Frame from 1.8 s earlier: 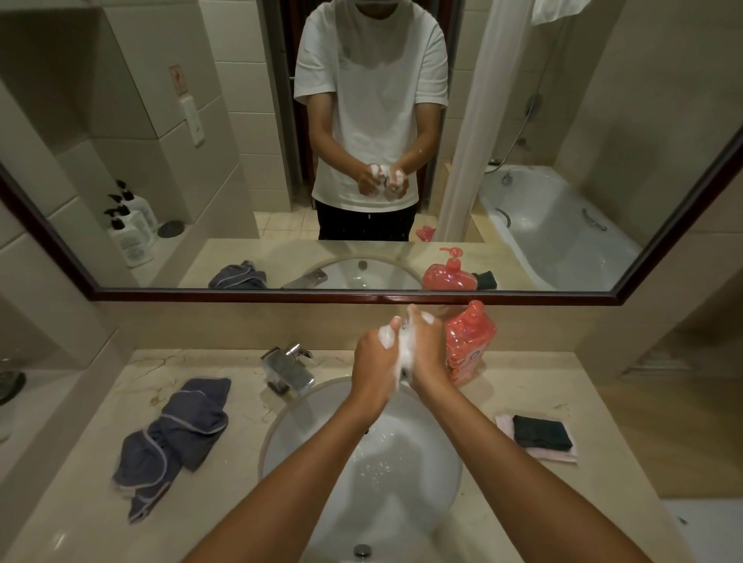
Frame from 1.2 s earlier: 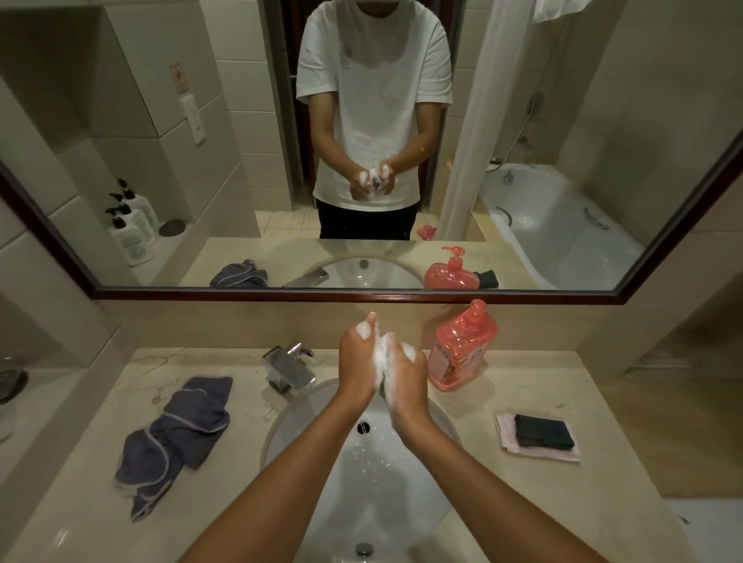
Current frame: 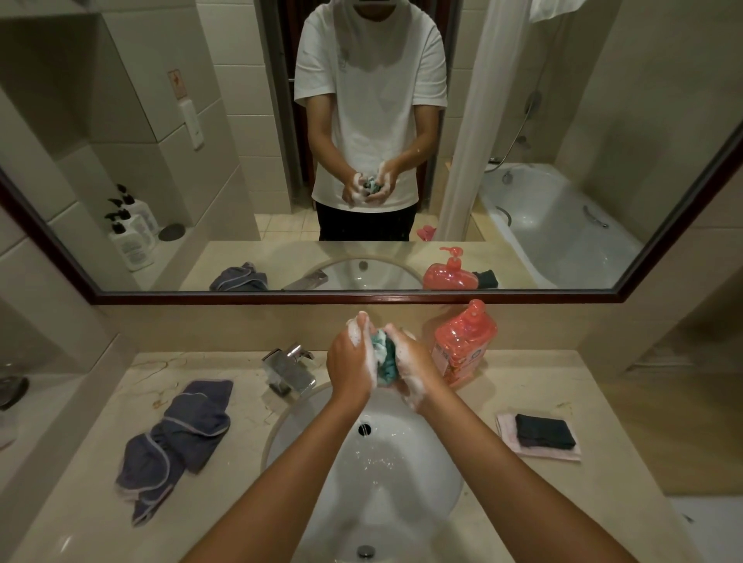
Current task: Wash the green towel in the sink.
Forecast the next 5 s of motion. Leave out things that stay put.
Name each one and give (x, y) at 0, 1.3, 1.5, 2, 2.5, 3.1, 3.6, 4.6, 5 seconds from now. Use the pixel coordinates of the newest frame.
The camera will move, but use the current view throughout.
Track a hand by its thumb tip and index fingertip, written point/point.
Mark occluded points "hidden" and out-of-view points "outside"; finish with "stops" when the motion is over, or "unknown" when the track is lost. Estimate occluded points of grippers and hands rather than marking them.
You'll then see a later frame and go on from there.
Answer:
green towel: (384, 356) (390, 354) (405, 357) (391, 354) (396, 357) (398, 354) (405, 342) (411, 353) (400, 360)
left hand: (359, 312)/(373, 335) (370, 310)/(378, 350) (388, 316)/(390, 358) (380, 316)/(385, 357) (390, 307)/(396, 356) (392, 314)/(390, 346) (403, 324)/(400, 338) (411, 354)/(405, 348) (386, 311)/(402, 336)
right hand: (384, 325)/(370, 335) (404, 327)/(385, 351) (415, 310)/(401, 330) (397, 322)/(388, 350) (399, 314)/(387, 342) (397, 316)/(390, 313) (409, 320)/(412, 302) (433, 319)/(428, 319) (413, 315)/(394, 336)

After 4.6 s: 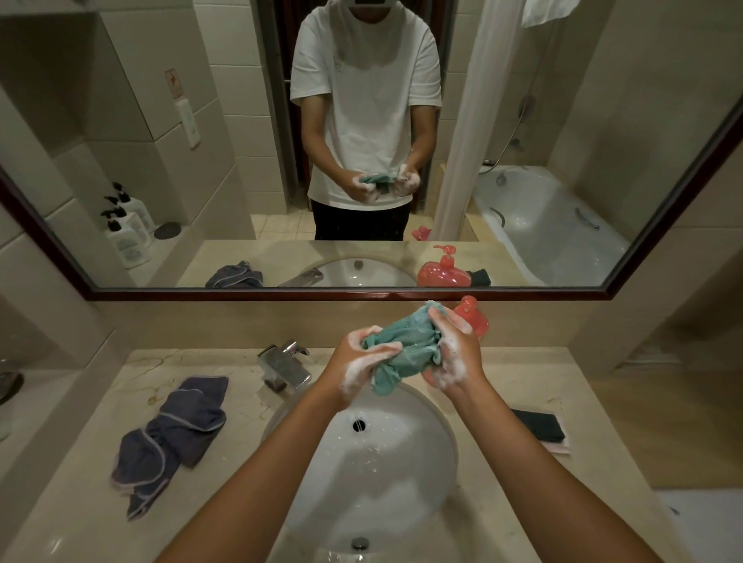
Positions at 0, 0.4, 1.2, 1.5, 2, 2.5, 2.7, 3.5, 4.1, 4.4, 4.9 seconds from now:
green towel: (404, 346) (393, 352) (373, 331) (377, 328) (380, 334) (397, 341) (381, 340) (395, 344) (375, 343) (375, 346) (389, 342)
left hand: (403, 346)/(398, 341) (379, 305)/(395, 329) (362, 298)/(379, 326) (364, 295)/(379, 330) (373, 302)/(385, 336) (384, 306)/(399, 335) (373, 303)/(382, 331) (385, 310)/(396, 333) (369, 305)/(374, 332) (366, 307)/(376, 334) (378, 313)/(388, 342)
right hand: (425, 313)/(420, 313) (406, 309)/(387, 329) (389, 315)/(368, 334) (386, 315)/(364, 335) (394, 310)/(375, 329) (406, 299)/(393, 313) (389, 315)/(372, 336) (405, 305)/(389, 322) (382, 325)/(367, 343) (380, 323)/(364, 339) (396, 312)/(381, 328)

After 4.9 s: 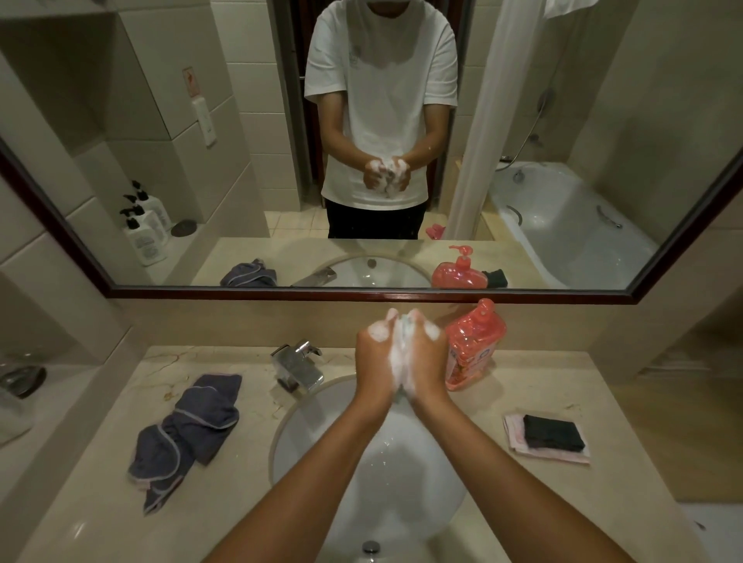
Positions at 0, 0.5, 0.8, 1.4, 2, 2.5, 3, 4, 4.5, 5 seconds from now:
green towel: (404, 348) (410, 355) (402, 347) (424, 338) (406, 352) (412, 373) (398, 376) (390, 380) (398, 380) (406, 362)
left hand: (393, 317)/(403, 348) (409, 319)/(418, 345) (398, 320)/(399, 321) (410, 343)/(414, 342) (377, 321)/(386, 319) (405, 326)/(409, 348) (390, 304)/(401, 336) (388, 337)/(406, 335) (392, 334)/(404, 344) (391, 324)/(418, 330)
right hand: (411, 317)/(396, 333) (415, 310)/(394, 321) (409, 315)/(400, 315) (438, 310)/(429, 299) (426, 332)/(425, 329) (416, 315)/(401, 325) (405, 327)/(390, 340) (397, 337)/(389, 325) (416, 333)/(420, 335) (417, 335)/(405, 339)

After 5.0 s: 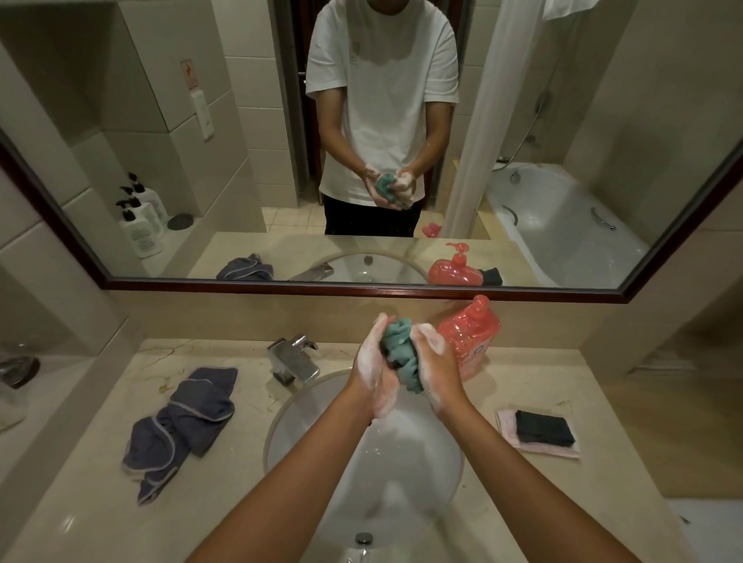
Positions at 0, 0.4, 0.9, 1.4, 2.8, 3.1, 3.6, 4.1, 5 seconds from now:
green towel: (402, 354) (410, 349) (413, 347) (418, 354) (394, 349) (393, 353) (406, 361) (411, 368) (392, 408)
left hand: (388, 317)/(414, 323) (403, 318)/(401, 322) (394, 330)/(408, 334) (405, 326)/(407, 358) (367, 331)/(380, 334) (395, 345)/(381, 336) (395, 334)/(396, 334) (396, 324)/(406, 355) (394, 330)/(403, 359)
right hand: (413, 328)/(401, 332) (425, 329)/(398, 332) (420, 320)/(420, 323) (430, 322)/(422, 330) (397, 339)/(400, 326) (408, 343)/(411, 326) (405, 344)/(398, 344) (417, 311)/(411, 331) (405, 328)/(386, 338)

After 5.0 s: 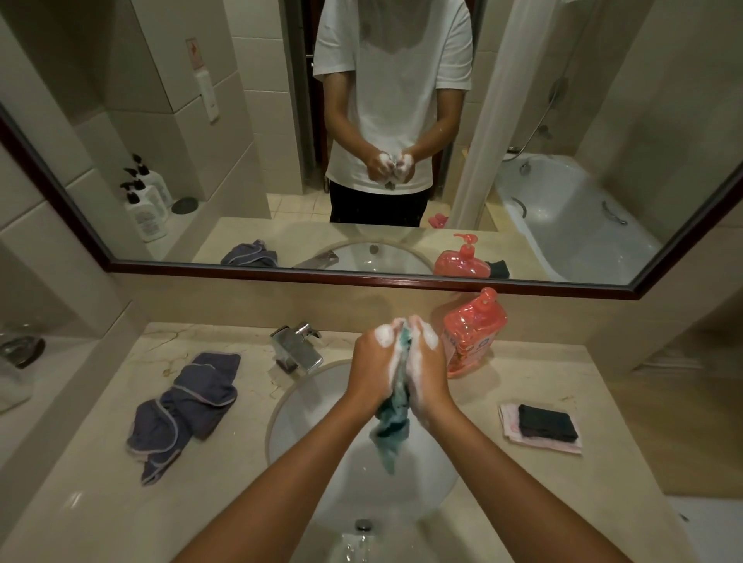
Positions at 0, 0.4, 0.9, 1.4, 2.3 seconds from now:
green towel: (396, 400) (360, 409) (317, 410) (315, 403) (321, 393)
left hand: (400, 321)/(408, 352) (344, 360)/(356, 367) (291, 384)/(317, 391) (297, 391)/(310, 390) (298, 384)/(311, 384)
right hand: (411, 319)/(391, 329) (358, 346)/(349, 354) (322, 372)/(318, 372) (330, 338)/(324, 339) (329, 332)/(322, 332)

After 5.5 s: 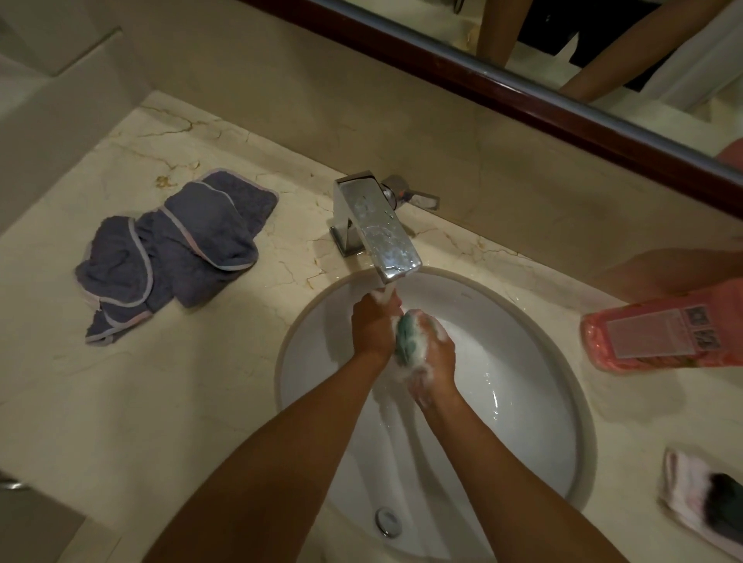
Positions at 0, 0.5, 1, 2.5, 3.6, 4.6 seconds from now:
green towel: (409, 339) (404, 313) (402, 327) (376, 321) (342, 333) (383, 306)
left hand: (397, 285)/(406, 307) (387, 284)/(404, 294) (385, 277)/(405, 283) (371, 298)/(382, 289) (323, 325)/(334, 317) (376, 289)/(387, 280)
right hand: (418, 315)/(409, 316) (398, 308)/(408, 289) (412, 297)/(404, 308) (385, 294)/(378, 293) (342, 275)/(353, 291) (385, 287)/(382, 275)

